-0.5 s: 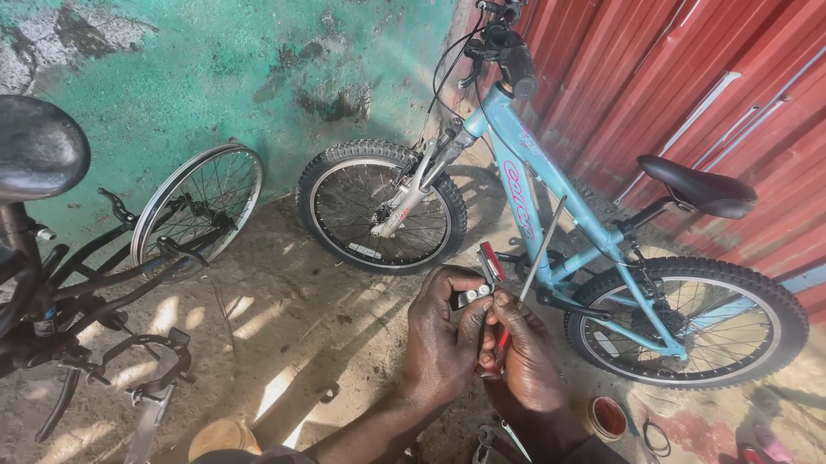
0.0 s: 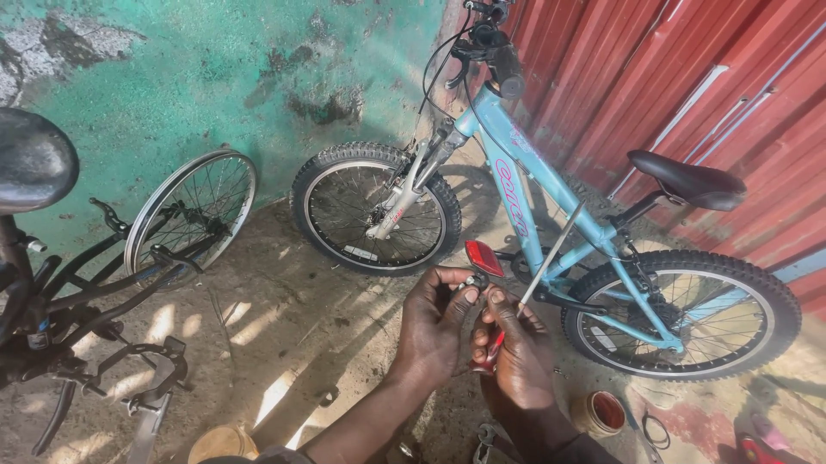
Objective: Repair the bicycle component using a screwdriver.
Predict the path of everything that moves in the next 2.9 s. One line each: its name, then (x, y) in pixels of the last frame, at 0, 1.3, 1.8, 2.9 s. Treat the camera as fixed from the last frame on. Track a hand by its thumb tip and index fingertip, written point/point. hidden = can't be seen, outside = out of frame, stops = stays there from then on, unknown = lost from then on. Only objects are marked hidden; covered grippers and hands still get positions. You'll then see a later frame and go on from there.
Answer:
red-handled screwdriver: (530, 289) (540, 285) (529, 290) (555, 276)
right hand: (494, 295)/(488, 305) (484, 297)/(487, 283) stops

